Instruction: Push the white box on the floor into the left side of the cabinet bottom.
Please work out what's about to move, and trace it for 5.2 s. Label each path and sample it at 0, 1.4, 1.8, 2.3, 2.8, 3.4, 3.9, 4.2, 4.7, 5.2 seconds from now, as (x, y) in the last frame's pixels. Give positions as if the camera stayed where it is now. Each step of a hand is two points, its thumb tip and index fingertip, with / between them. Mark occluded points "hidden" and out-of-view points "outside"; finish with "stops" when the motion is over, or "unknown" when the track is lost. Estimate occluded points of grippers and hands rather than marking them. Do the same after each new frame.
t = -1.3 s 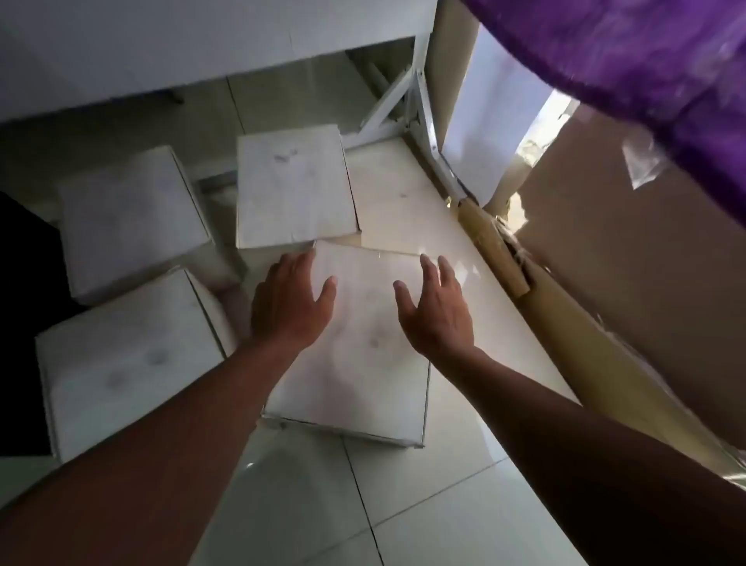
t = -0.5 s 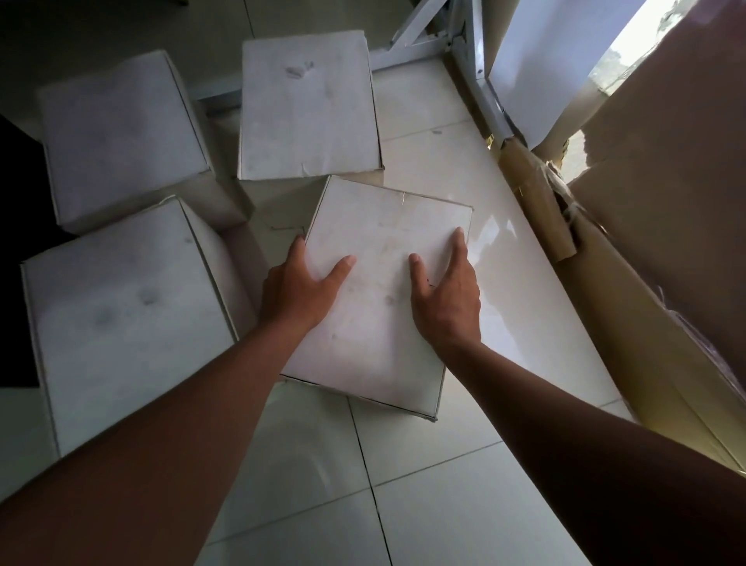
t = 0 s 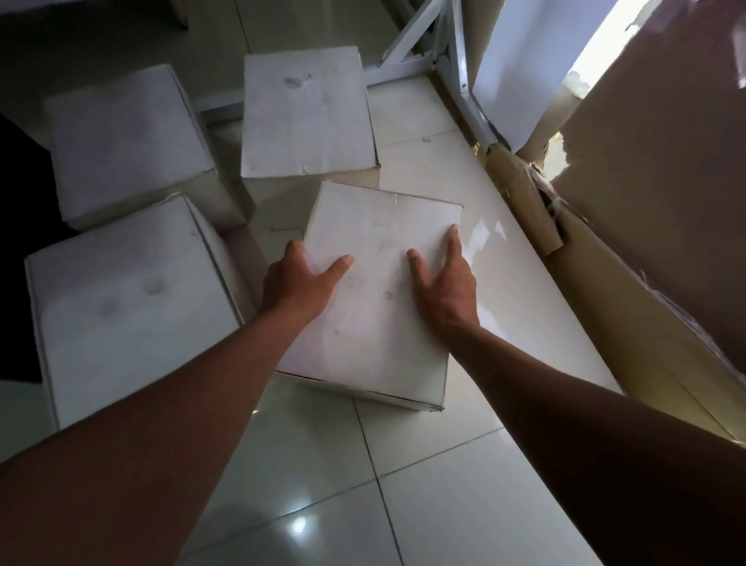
white cardboard box: (375, 292) outside outside outside outside outside outside outside outside outside
left hand: (348, 253)/(304, 254) outside outside outside outside outside outside outside outside outside
right hand: (411, 251)/(456, 226) outside outside outside outside outside outside outside outside outside

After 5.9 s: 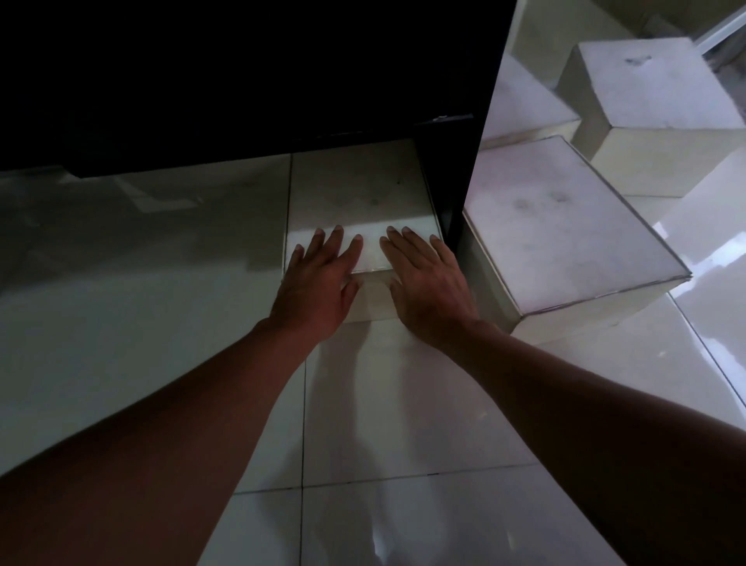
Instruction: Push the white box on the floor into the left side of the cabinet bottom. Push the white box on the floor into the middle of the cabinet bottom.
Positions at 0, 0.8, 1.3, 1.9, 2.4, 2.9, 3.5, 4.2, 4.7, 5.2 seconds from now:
white cardboard box: (565, 233) (565, 233) (565, 233) (565, 233) (553, 232) (576, 255) (674, 281) (642, 360) (333, 433) (81, 444)
left hand: (355, 276)/(356, 232) (353, 257)/(354, 215) (418, 255)/(411, 238) (578, 226)/(535, 203) (532, 227)/(458, 206) (559, 237)/(480, 205) (640, 246)/(527, 206) (592, 294)/(471, 225) (265, 377)/(224, 278) outside
right hand: (391, 277)/(387, 235) (395, 258)/(384, 214) (487, 254)/(478, 233) (662, 217)/(671, 178) (602, 219)/(633, 193) (625, 231)/(667, 239) outside outside (402, 400)/(533, 464) (78, 440)/(219, 429)

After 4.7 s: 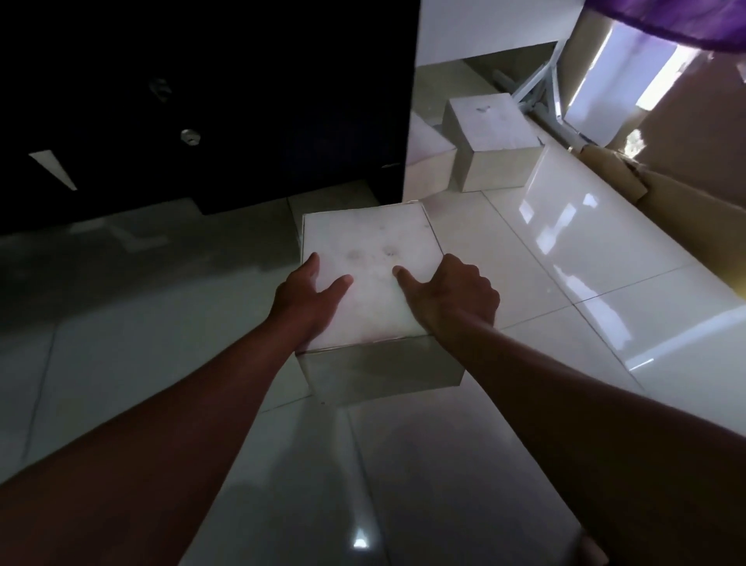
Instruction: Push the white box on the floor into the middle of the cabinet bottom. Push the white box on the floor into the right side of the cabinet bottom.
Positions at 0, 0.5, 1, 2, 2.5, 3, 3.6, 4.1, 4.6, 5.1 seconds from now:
white cardboard box: (375, 292) (259, 334) (267, 350) (261, 337) (256, 293) (253, 256) (253, 241) (251, 239) (240, 235) (240, 235)
left hand: (349, 273)/(311, 249) (222, 329)/(188, 306) (237, 352)/(204, 334) (260, 411)/(253, 354) (258, 348)/(252, 306) (247, 306)/(246, 269) (260, 274)/(248, 243) (262, 273)/(248, 244) (341, 230)/(337, 213) (491, 136)/(490, 122)
right hand: (400, 264)/(441, 277) (274, 316)/(320, 314) (285, 334)/(322, 322) (294, 394)/(285, 347) (288, 337)/(282, 298) (289, 293)/(300, 254) (293, 267)/(308, 237) (294, 266)/(306, 238) (379, 230)/(382, 209) (535, 124)/(539, 103)

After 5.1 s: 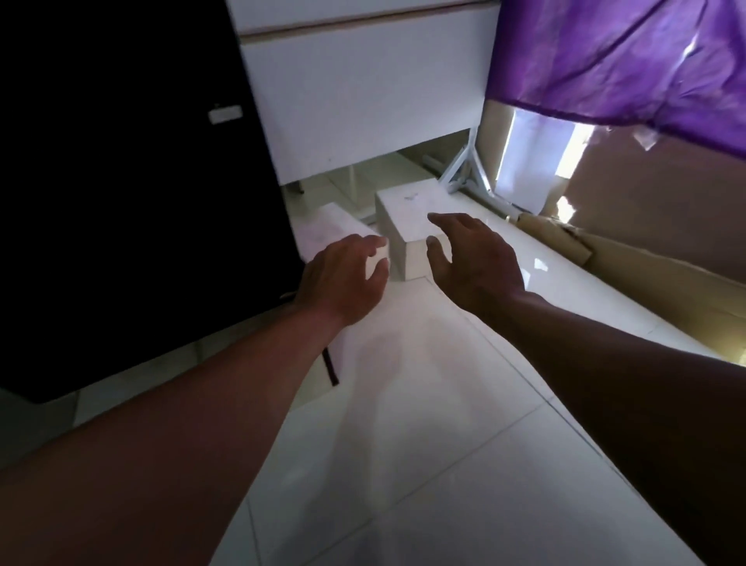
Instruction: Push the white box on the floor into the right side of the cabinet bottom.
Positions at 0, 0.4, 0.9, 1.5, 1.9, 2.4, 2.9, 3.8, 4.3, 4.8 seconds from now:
white cardboard box: (414, 222) (414, 222) (414, 222) (414, 222) (418, 230) (422, 234) (441, 229) (410, 279) (394, 335) (373, 397)
left hand: (385, 259)/(384, 240) (449, 183)/(440, 176) (442, 170)/(433, 167) (417, 190)/(404, 187) (415, 209)/(384, 202) (420, 213)/(390, 214) (435, 205)/(396, 200) (401, 245)/(339, 233) (367, 309)/(300, 293) (326, 384)/(272, 344)
right hand: (432, 240)/(433, 214) (487, 186)/(486, 171) (475, 164)/(475, 154) (447, 190)/(451, 182) (434, 200)/(450, 190) (439, 206)/(452, 204) (458, 196)/(477, 196) (443, 226)/(466, 228) (414, 283)/(456, 278) (388, 355)/(450, 347)

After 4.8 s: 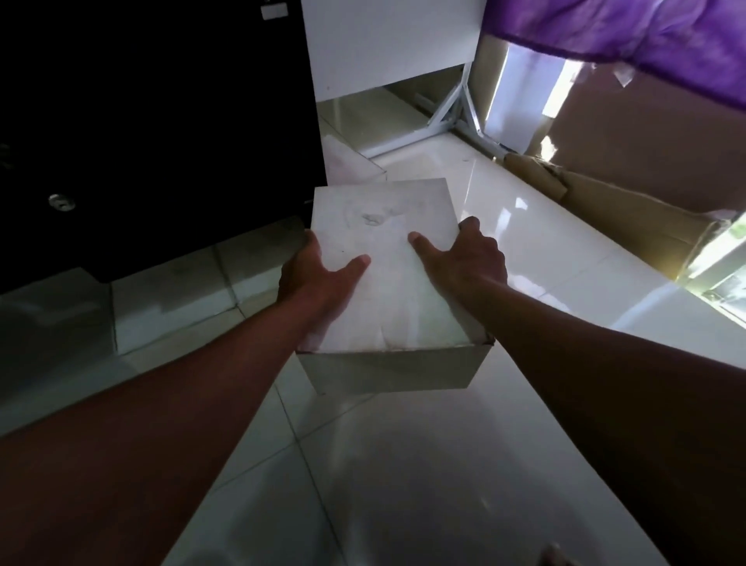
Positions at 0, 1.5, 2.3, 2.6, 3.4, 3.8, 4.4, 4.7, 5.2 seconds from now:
white cardboard box: (390, 280) (52, 476) (65, 488) (54, 494) (63, 400) (62, 361) (65, 338) (62, 339) (46, 327)
left hand: (365, 251)/(312, 228) outside (16, 529)/outside outside/(33, 514) (54, 480)/(45, 411) (49, 428)/(57, 376) (51, 395)/(57, 349) (67, 403)/(63, 353) (106, 325)/(106, 296)
right hand: (412, 232)/(458, 232) (24, 450)/(104, 403) (50, 501)/(74, 440) outside/(84, 496) (82, 463)/(97, 378) (83, 412)/(118, 329) (97, 375)/(121, 321) (97, 376)/(117, 323) (154, 315)/(157, 286)

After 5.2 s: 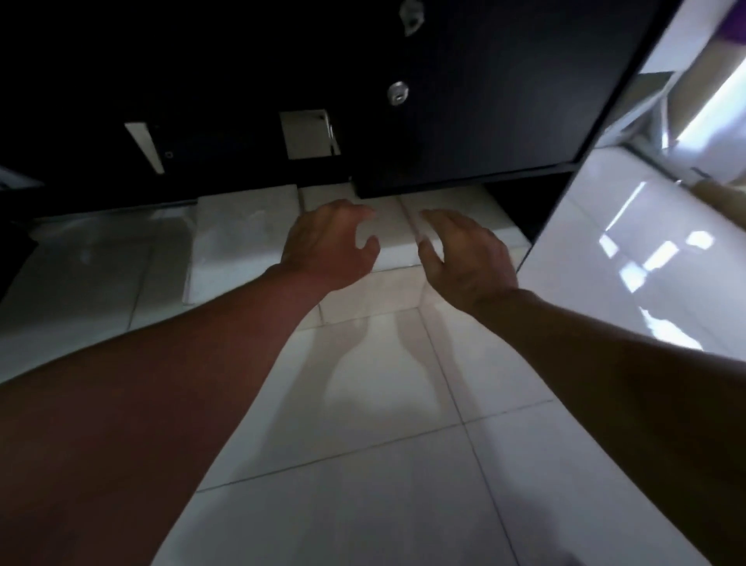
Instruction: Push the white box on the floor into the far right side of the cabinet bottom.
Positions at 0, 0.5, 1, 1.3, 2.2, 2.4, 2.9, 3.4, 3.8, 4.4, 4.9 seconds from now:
white cardboard box: hidden (549, 150) (549, 150) (549, 150) (549, 150) (549, 150) (533, 153) (579, 156) (681, 132) outside outside
left hand: (375, 235)/(373, 208) (589, 184)/(586, 168) (716, 105)/(707, 87) (700, 93)/(684, 81) (545, 127)/(525, 127) (521, 140)/(500, 137) (511, 158)/(484, 162) (553, 156)/(523, 158) (652, 125)/(603, 133) (713, 146)/(646, 152) (707, 186)/(629, 185)
right hand: (423, 238)/(426, 210) (649, 165)/(642, 143) outside (745, 84)/(743, 69) (570, 128)/(567, 119) (549, 135)/(551, 125) (532, 148)/(539, 136) (580, 150)/(590, 141) (685, 125)/(701, 118) outside outside

